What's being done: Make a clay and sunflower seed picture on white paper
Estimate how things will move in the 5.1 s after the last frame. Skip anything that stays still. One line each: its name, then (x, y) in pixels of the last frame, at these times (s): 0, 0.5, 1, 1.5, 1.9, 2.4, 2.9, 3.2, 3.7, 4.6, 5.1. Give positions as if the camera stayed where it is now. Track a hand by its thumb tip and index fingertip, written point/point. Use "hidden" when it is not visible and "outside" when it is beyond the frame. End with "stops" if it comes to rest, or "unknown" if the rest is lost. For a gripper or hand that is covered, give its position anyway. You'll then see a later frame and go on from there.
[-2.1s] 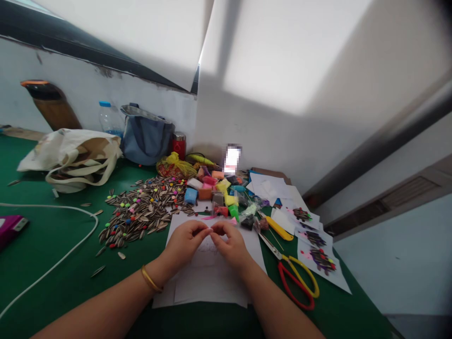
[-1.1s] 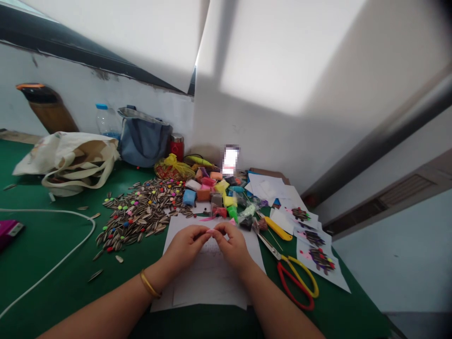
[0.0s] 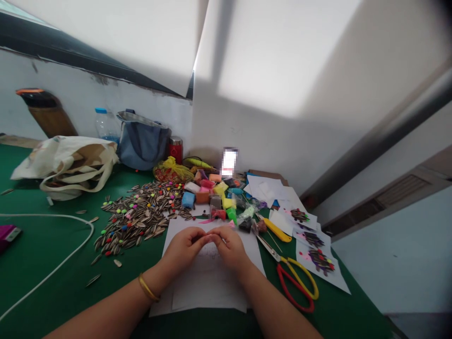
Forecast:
small piece of pink clay: (211, 234) (210, 235) (217, 231) (215, 236) (211, 238) (211, 237) (209, 236) (210, 238) (208, 246) stops
left hand: (211, 236)/(208, 241) (211, 235)/(209, 237) (201, 231)/(205, 225) (201, 263)/(212, 240) (213, 239)/(208, 240) (211, 237)/(208, 240) (211, 237)/(210, 236) (211, 236)/(209, 231) (204, 237)/(203, 242) (200, 255)/(210, 251) (200, 258)/(209, 250)
right hand: (212, 235)/(208, 235) (213, 235)/(210, 238) (219, 228)/(219, 229) (217, 233)/(217, 234) (212, 236)/(214, 237) (210, 238)/(212, 240) (210, 238)/(211, 235) (208, 242)/(206, 235) (211, 242)/(208, 240) (219, 241)/(209, 238) (220, 254)/(206, 244)

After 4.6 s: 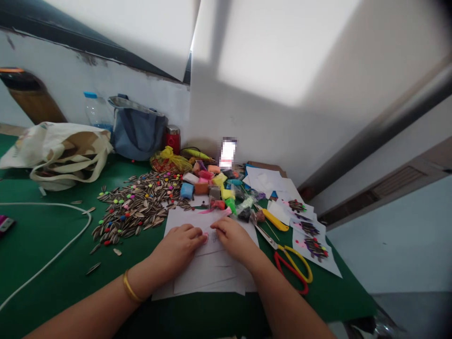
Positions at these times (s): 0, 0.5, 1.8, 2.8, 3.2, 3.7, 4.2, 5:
right hand: (218, 230)/(208, 227) (219, 242)/(205, 234) (218, 240)/(205, 232) (219, 239)/(206, 230) (216, 241)/(205, 232) (219, 243)/(205, 236) (217, 244)/(204, 239) (213, 247)/(202, 240)

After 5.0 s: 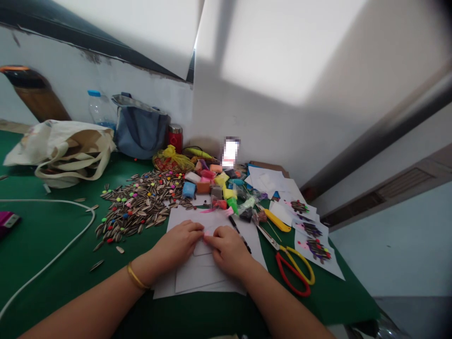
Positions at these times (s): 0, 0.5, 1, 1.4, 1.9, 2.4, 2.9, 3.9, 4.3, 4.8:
left hand: (197, 239)/(206, 239) (198, 240)/(206, 239) (208, 246)/(205, 237) (208, 239)/(205, 241) (208, 241)/(206, 243) (209, 242)/(207, 244) (204, 246)/(209, 244) (206, 250)/(213, 241) (206, 245)/(212, 239) (209, 246)/(204, 241)
right hand: (215, 247)/(203, 239) (218, 247)/(205, 241) (224, 241)/(209, 230) (220, 244)/(206, 237) (221, 243)/(208, 233) (219, 242)/(206, 233) (218, 243)/(206, 234) (221, 242)/(209, 228) (222, 243)/(209, 228) (219, 244)/(206, 238)

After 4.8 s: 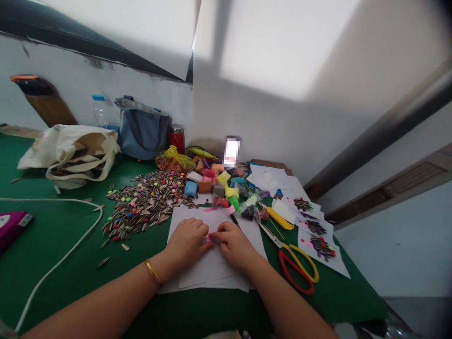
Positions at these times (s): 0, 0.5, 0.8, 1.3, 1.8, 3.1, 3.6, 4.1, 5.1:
left hand: (210, 244)/(206, 239) (207, 239)/(204, 242) (205, 237)/(202, 241) (204, 236)/(204, 238) (204, 236)/(204, 238) (204, 238)/(203, 238) (204, 237)/(201, 241) (197, 238)/(197, 240) (196, 235)/(197, 236)
right hand: (220, 241)/(207, 236) (218, 241)/(207, 237) (219, 242)/(207, 236) (221, 245)/(207, 238) (220, 245)/(206, 238) (216, 248)/(204, 237) (216, 247)/(204, 236) (216, 246)/(204, 237) (214, 250)/(201, 239)

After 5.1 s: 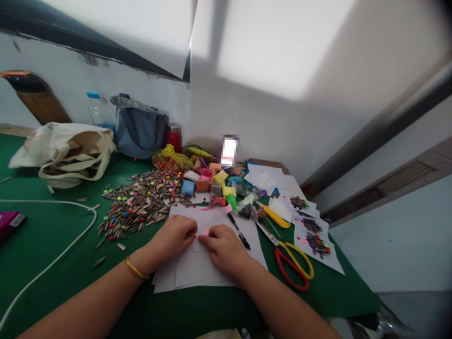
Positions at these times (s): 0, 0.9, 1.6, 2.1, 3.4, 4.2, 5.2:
left hand: (193, 234)/(195, 235) (195, 225)/(196, 228) (187, 219)/(188, 219) (194, 220)/(189, 228) (192, 220)/(192, 221) (202, 239)/(209, 239) (202, 240)/(211, 236)
right hand: (212, 248)/(198, 238) (212, 247)/(200, 236) (206, 260)/(210, 249) (214, 237)/(212, 234) (225, 214)/(223, 210) (220, 229)/(212, 224) (220, 240)/(209, 235)

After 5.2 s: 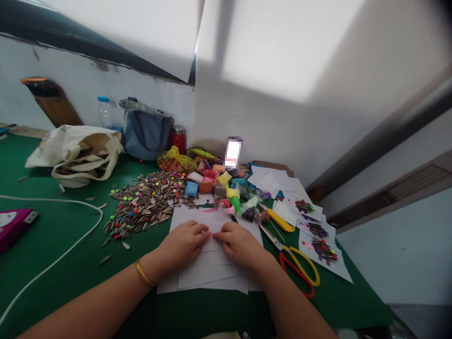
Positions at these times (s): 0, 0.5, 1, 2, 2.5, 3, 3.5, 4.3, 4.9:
right hand: (223, 242)/(212, 237) (222, 242)/(210, 235) (223, 242)/(211, 230) (221, 240)/(209, 228) (222, 240)/(210, 228) (224, 238)/(212, 227) (222, 240)/(210, 230) (221, 240)/(209, 229) (222, 238)/(211, 226)

